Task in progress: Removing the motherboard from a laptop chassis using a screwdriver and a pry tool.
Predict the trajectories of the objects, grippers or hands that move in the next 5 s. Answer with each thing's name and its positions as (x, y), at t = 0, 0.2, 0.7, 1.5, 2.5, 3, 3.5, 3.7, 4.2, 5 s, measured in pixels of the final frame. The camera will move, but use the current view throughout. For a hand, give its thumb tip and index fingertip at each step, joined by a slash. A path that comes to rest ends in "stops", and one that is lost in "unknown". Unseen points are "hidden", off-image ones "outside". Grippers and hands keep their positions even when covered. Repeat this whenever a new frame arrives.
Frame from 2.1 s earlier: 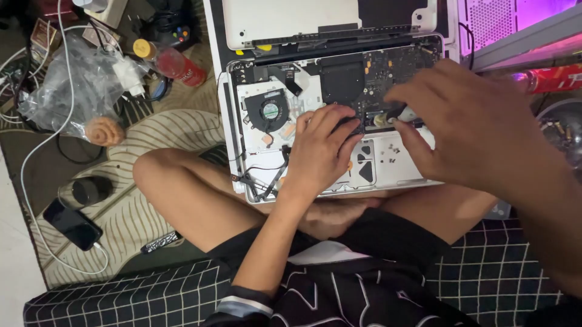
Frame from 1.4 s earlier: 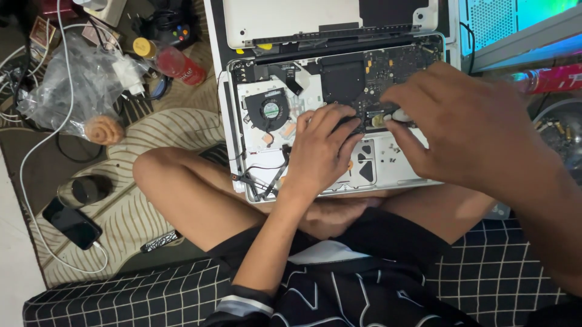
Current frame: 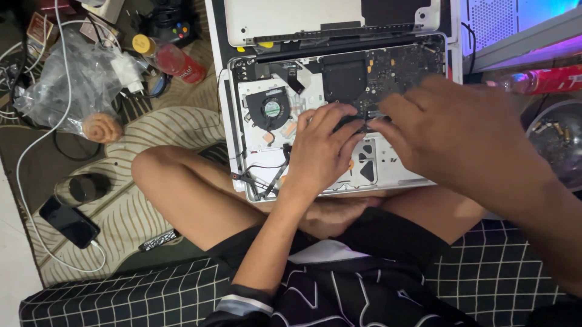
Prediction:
precision screwdriver with white and black handle: (384, 121) (385, 121) (391, 121) (389, 123) (398, 123) (401, 119) (404, 119) (403, 119) stops
right hand: (382, 114)/(402, 107) (395, 127)/(385, 110) (414, 132)/(383, 103) (402, 137)/(386, 101) (405, 117)/(398, 96) (411, 122)/(401, 91) (412, 122)/(405, 94) (412, 120)/(404, 93) (394, 115)/(410, 94) (398, 110)/(410, 97)

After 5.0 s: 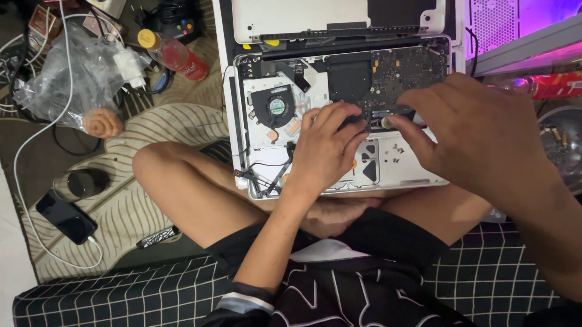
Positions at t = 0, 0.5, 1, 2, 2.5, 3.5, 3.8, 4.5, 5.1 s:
precision screwdriver with white and black handle: (402, 119) (416, 118) (415, 118) (405, 123) (405, 121) (409, 120) (422, 122) (463, 150) (472, 156)
left hand: (363, 136)/(363, 127) (364, 136)/(363, 128) (364, 137)/(363, 129) (363, 137)/(362, 128) (363, 138)/(362, 129) (361, 136)/(360, 130) (362, 137)/(362, 129) (396, 157)/(397, 145) (403, 159)/(400, 157)
right hand: (401, 109)/(413, 97) (418, 116)/(424, 95) (417, 115)/(422, 97) (408, 124)/(407, 98) (397, 124)/(411, 90) (401, 129)/(416, 95) (423, 121)/(432, 101) (478, 147)/(487, 137) (485, 154)/(492, 146)

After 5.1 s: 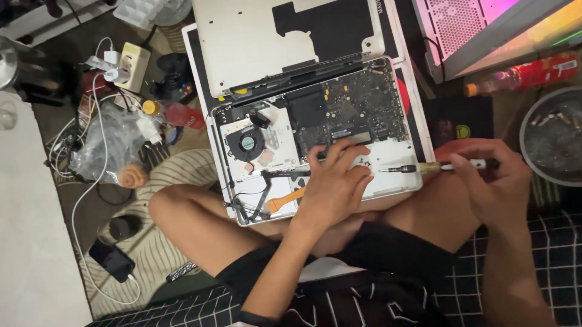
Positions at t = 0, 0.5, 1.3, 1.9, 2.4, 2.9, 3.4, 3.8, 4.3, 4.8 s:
precision screwdriver with white and black handle: (442, 166) (439, 181) (415, 199) (401, 205) (408, 206) (420, 200) (416, 199) (414, 202) (414, 212) (389, 210)
left hand: (369, 178)/(367, 176) (331, 160)/(326, 145) (332, 201)/(333, 182) (332, 215)/(330, 204) (323, 212)/(324, 206) (327, 189)/(326, 182) (332, 190)/(335, 180) (354, 216)/(343, 195) (341, 219)/(343, 211) (347, 220)/(346, 212)
right hand: (454, 163)/(459, 154) (462, 180)/(466, 174) (430, 202)/(440, 190) (415, 207)/(421, 195) (423, 208)/(430, 197) (437, 203)/(447, 191) (431, 201)/(440, 191) (432, 205)/(442, 194) (435, 207)/(440, 199) (424, 203)/(422, 195)

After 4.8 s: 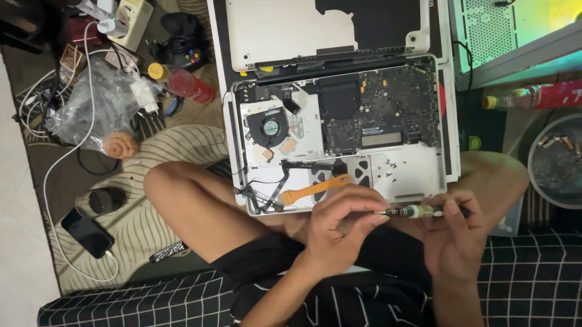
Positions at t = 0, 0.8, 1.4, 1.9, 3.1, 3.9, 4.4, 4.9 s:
precision screwdriver with white and black handle: (421, 212) (434, 204) (504, 141) (506, 57) (476, 53) (464, 45) (461, 36) (458, 47)
left hand: (382, 219)/(383, 211) (398, 211)/(395, 201) (414, 156)/(406, 105) (396, 105)/(384, 74) (397, 102)/(380, 74) (395, 102)/(382, 72) (395, 103)/(380, 71) (398, 100)/(377, 71)
right hand: (452, 207)/(450, 199) (460, 211)/(465, 196) (518, 146)/(562, 123) (509, 53)/(543, 26) (465, 47)/(506, 24) (464, 37)/(483, 27) (458, 38)/(479, 27) (454, 25)/(492, 24)

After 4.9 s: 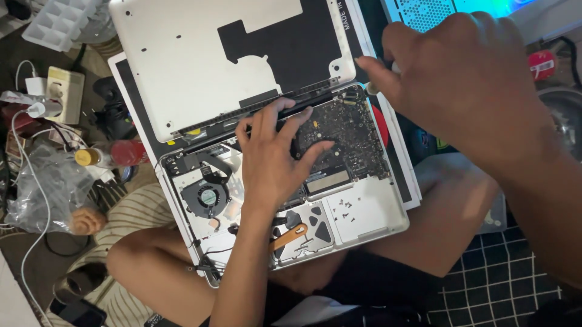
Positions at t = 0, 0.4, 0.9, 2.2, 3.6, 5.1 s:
precision screwdriver with white and black handle: (384, 79) (383, 82) (407, 111) (383, 117) (402, 122) (434, 133)
right hand: (373, 56)/(414, 49) (372, 61)/(414, 55) (402, 90)/(428, 95) (382, 110)/(401, 108) (390, 136)/(412, 74) (441, 129)/(455, 95)

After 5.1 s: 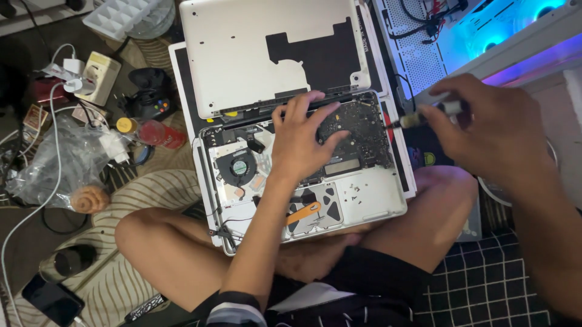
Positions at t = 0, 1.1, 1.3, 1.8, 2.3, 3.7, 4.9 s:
precision screwdriver with white and black handle: (427, 115) (451, 139) (445, 127) (402, 98) (370, 90) (345, 92) (338, 87)
left hand: (346, 134)/(336, 106) (354, 152)/(351, 144) (344, 135)/(334, 111) (344, 137)/(327, 107) (342, 140)/(321, 110) stops
right hand: (432, 112)/(441, 88) (456, 136)/(462, 123) (452, 125)/(458, 106) (406, 101)/(412, 84) (377, 89)/(379, 74) (347, 92)/(346, 79) (341, 90)/(331, 62)

